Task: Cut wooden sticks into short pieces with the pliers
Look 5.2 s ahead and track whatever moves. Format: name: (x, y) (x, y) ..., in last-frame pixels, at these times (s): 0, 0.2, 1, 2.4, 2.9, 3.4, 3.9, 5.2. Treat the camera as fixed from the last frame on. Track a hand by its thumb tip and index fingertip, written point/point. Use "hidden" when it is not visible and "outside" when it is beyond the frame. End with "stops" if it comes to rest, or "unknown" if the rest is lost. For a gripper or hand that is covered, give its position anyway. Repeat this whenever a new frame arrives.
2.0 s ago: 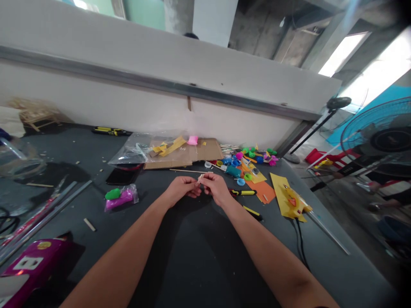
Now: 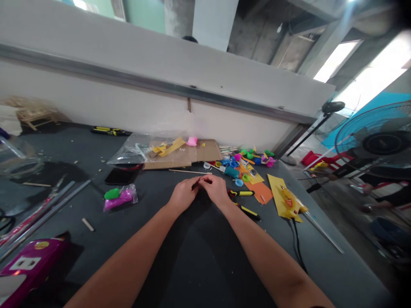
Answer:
black and yellow cutting pliers: (236, 198) (236, 198) (236, 198) (225, 189) (218, 196) stops
short wooden stick: (199, 180) (201, 181) (198, 182) (196, 177) (194, 176) stops
small round blue lid: (239, 182) (239, 182) hidden (221, 182) stops
left hand: (199, 187)/(204, 182) (201, 185)/(206, 181) (203, 183)/(202, 184) (200, 179)/(199, 178) (197, 178)/(197, 176) (195, 178)/(196, 177) (197, 178)/(198, 177) (197, 175)/(196, 175)
right hand: (200, 182)/(199, 182) (203, 179)/(202, 181) (210, 180)/(212, 171) (222, 205)/(215, 191) (217, 209)/(213, 194) (215, 211)/(212, 197) (216, 210)/(213, 196) (214, 208)/(215, 194)

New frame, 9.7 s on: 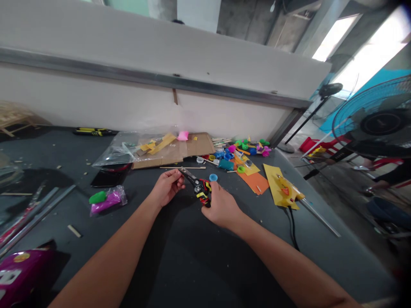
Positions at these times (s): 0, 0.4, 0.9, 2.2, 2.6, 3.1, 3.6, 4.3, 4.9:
right hand: (206, 205)/(209, 189) (205, 207)/(207, 190) (204, 209)/(206, 194) (204, 209)/(206, 192) (204, 211)/(204, 196) (204, 211)/(205, 195) (204, 211)/(205, 195) (204, 209)/(207, 194) (205, 209)/(208, 192)

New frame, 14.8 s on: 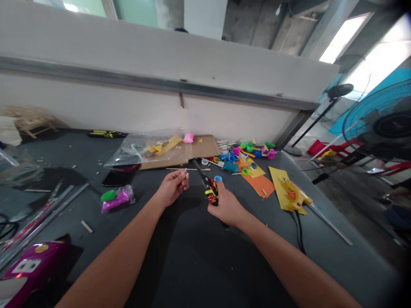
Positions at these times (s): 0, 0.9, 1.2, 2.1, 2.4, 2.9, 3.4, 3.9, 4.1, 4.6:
black and yellow cutting pliers: (211, 192) (206, 194) (206, 194) (220, 182) (232, 185) (235, 189) stops
short wooden stick: (185, 172) (185, 171) (185, 171) (178, 168) (176, 168) (176, 171) (193, 183) (190, 178) (189, 177) (193, 178)
left hand: (188, 174)/(185, 179) (189, 174)/(188, 178) (189, 174)/(189, 177) (181, 169)/(183, 176) (179, 168)/(180, 176) (184, 173)/(186, 177) (195, 185)/(195, 198) (191, 182)/(189, 194) (190, 182)/(187, 195) (188, 181)/(191, 191)
right hand: (210, 205)/(213, 190) (209, 207)/(213, 192) (208, 207)/(213, 193) (221, 194)/(227, 184) (230, 195)/(238, 187) (199, 181)/(198, 176) (193, 179)/(191, 181) (189, 180)/(187, 178) (189, 180)/(186, 179) (194, 177)/(191, 178)

